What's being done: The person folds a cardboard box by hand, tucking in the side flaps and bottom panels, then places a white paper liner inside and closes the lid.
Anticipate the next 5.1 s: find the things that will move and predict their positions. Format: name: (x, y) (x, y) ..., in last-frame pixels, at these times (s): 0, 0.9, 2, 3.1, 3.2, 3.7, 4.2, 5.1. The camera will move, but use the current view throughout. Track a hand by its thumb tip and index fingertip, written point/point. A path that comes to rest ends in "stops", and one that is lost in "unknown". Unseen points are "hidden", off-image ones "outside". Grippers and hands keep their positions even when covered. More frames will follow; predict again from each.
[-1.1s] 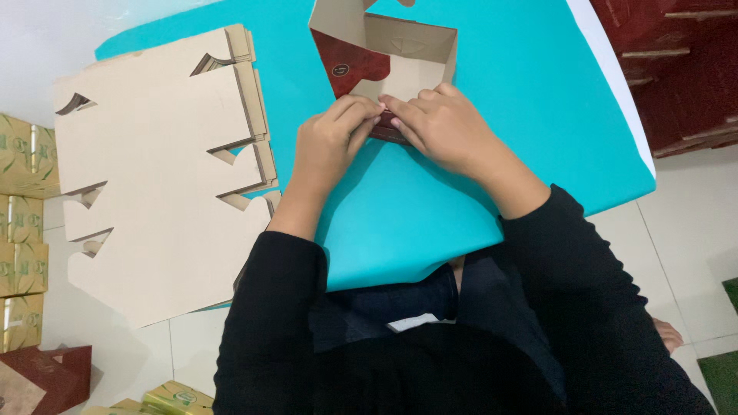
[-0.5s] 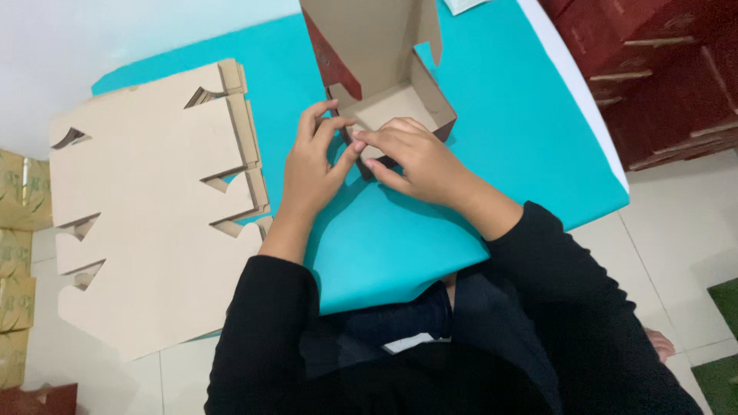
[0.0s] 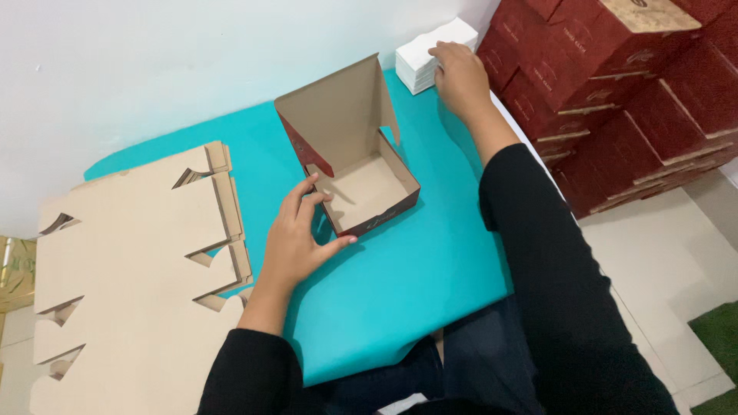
white paper liner: (434, 41) (428, 40) (433, 45) (461, 6) (408, 70) (327, 208) (349, 208) (349, 208)
left hand: (355, 240)/(329, 201) (355, 238)/(328, 201) (355, 239)/(329, 201) (352, 239)/(323, 201) (352, 240)/(322, 201) (351, 241)/(322, 202) (307, 199)/(289, 171) (319, 173)/(291, 137)
right hand: (440, 69)/(430, 50) (433, 48)/(430, 46) (464, 33)/(478, 34) outside (447, 63)/(438, 60) (337, 213)/(338, 200) (399, 96)/(408, 64) (398, 122)/(374, 105)

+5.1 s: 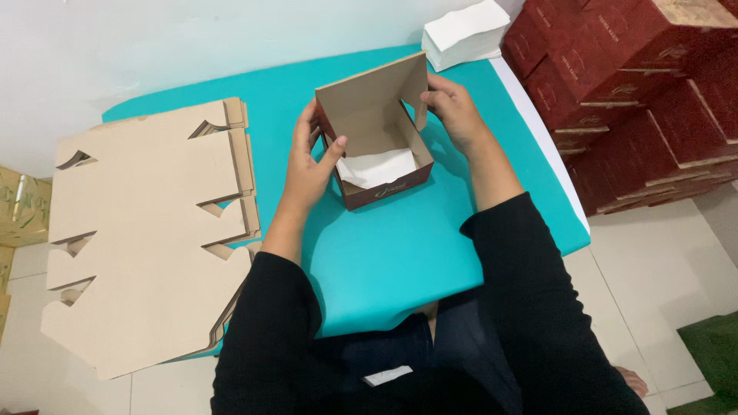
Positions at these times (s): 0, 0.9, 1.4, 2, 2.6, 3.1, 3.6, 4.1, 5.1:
left hand: (341, 137)/(317, 98) (335, 134)/(314, 96) (334, 136)/(314, 97) (336, 143)/(316, 99) (334, 141)/(314, 102) (333, 151)/(322, 104) (336, 148)/(318, 103) (332, 151)/(324, 110) (345, 166)/(351, 135)
right hand: (424, 95)/(402, 76) (421, 98)/(402, 79) (430, 111)/(408, 89) (430, 122)/(406, 94) (432, 123)/(408, 95) (429, 126)/(402, 92) (419, 134)/(407, 86) (410, 141)/(403, 99) (416, 157)/(401, 135)

